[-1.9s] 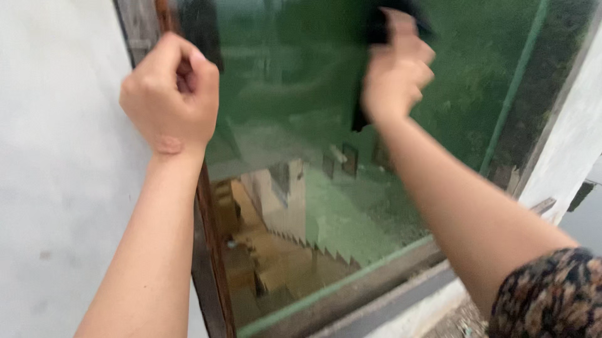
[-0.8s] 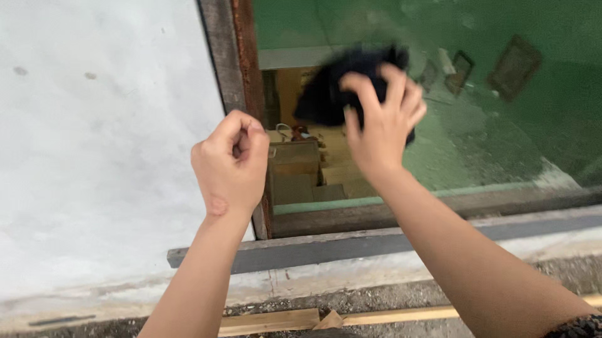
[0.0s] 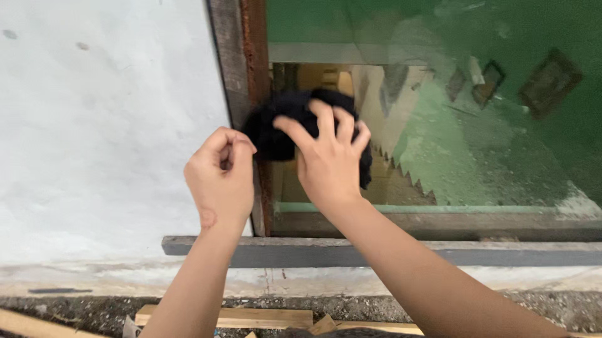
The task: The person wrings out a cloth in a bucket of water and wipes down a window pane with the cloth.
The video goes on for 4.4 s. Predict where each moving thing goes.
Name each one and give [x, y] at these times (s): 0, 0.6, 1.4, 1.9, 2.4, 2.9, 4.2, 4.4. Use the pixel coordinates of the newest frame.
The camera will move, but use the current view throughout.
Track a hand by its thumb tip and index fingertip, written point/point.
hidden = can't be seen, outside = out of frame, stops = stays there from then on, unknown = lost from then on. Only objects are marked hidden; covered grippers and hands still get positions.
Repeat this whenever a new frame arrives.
black cloth: [306, 127] [311, 137] [336, 161] [363, 143] [402, 154] [351, 148] [267, 223] [307, 216]
left hand: [240, 137]/[249, 149] [253, 149]/[260, 160] [286, 148]/[290, 159] [305, 138]/[307, 147] [301, 139]/[299, 145] [323, 201]/[361, 158] [274, 220]/[286, 218] [304, 213]/[336, 209]
right hand: [306, 141]/[280, 118] [312, 157]/[284, 136] [323, 186]/[296, 167] [360, 165]/[344, 140] [394, 166]/[405, 148] [364, 161]/[352, 151] [387, 291]/[373, 296] [389, 295]/[374, 303]

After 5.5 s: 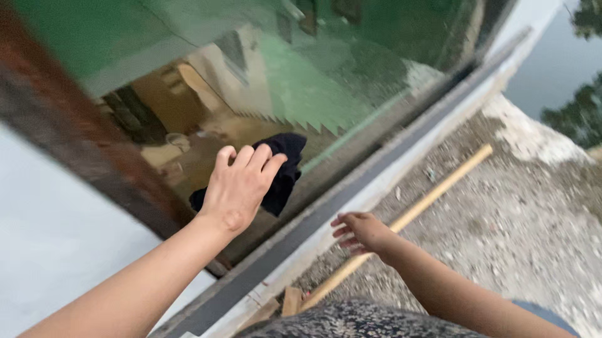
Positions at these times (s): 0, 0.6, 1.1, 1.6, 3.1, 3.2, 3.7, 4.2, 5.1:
black cloth: [268, 174] [138, 45] [143, 25] [122, 53] [145, 72] [146, 75] [170, 140] [302, 30] outside
left hand: [254, 183]/[278, 158] [178, 116]/[123, 30] [116, 106]/[121, 57] [131, 143]/[133, 119] [80, 131]/[97, 131] [72, 129]/[91, 130] [26, 139]/[50, 140] [110, 162]/[125, 163] [281, 60]/[291, 59]
right hand: [344, 217]/[334, 227] [162, 95]/[195, 26] [136, 101]/[117, 33] [162, 118]/[99, 74] [170, 135]/[114, 86] [170, 143]/[117, 94] [185, 181]/[155, 148] [298, 51]/[300, 18] outside

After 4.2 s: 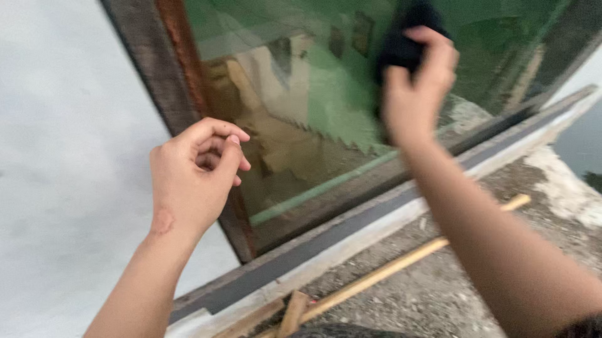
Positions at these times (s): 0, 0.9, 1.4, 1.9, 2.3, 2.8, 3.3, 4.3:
black cloth: [409, 52] [531, 8] outside [461, 18] outside outside outside outside
left hand: [235, 137]/[244, 141] [383, 76]/[391, 76] [405, 52]/[412, 51] [422, 43]/[430, 42] outside [518, 36]/outside [429, 75]/[431, 71] outside
right hand: [399, 70]/[411, 41] [524, 28]/[533, 5] [489, 17]/outside [452, 60]/[454, 27] outside outside outside outside

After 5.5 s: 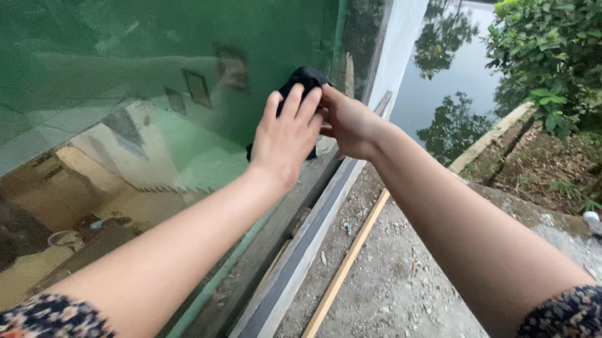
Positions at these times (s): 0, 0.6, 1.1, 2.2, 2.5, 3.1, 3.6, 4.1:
black cloth: [299, 99] [256, 180] [298, 154] [320, 62] [306, 63] [280, 95] outside outside
left hand: [300, 139]/[314, 109] [255, 263]/[258, 228] [285, 221]/[283, 206] [335, 138]/[329, 130] [342, 137]/[334, 133] [325, 167]/[313, 167] [291, 123]/[290, 108] [273, 162]/[280, 142]
right hand: [321, 84]/[301, 98] [253, 196]/[257, 188] [300, 147]/[305, 144] [318, 86]/[332, 52] [315, 90]/[304, 51] [289, 110]/[265, 104] outside outside

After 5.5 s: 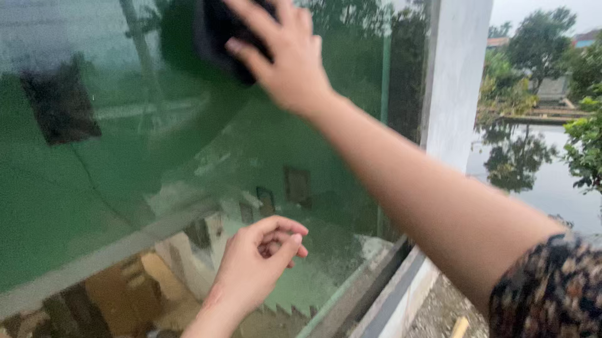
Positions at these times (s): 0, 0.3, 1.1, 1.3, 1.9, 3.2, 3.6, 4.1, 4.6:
black cloth: [240, 33] [338, 110] [332, 232] [307, 270] [346, 258] [312, 281] [343, 254] outside [296, 325]
left hand: [297, 240]/[301, 238] [292, 248]/[296, 237] outside/[277, 335] outside [308, 323]/[306, 311] [357, 310]/[350, 300] [352, 313]/[347, 301] outside outside
right hand: [241, 55]/[240, 11] [324, 105]/[339, 91] [343, 214]/[338, 223] [326, 241]/[313, 249] [361, 239]/[358, 266] [331, 268]/[314, 278] [353, 240]/[339, 248] outside [306, 312]/[292, 321]

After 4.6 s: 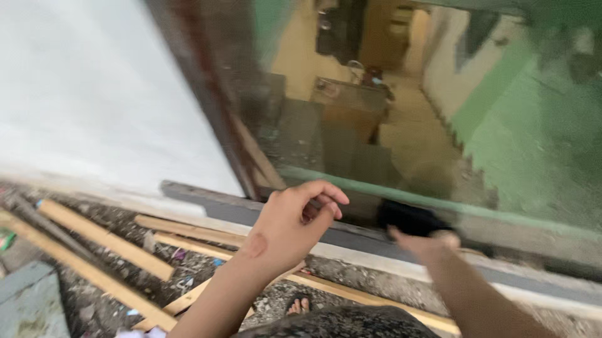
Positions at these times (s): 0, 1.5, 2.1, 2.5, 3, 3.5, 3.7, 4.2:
black cloth: [414, 220] [547, 262] [550, 260] outside [601, 261] outside [561, 239] [481, 221]
left hand: [326, 213]/[338, 205] [559, 270]/[591, 279] [565, 261]/[570, 255] outside [564, 266]/[570, 263] outside [543, 254]/[548, 247] [466, 233]/[469, 229]
right hand: [435, 224]/[414, 214] outside outside outside outside outside outside outside

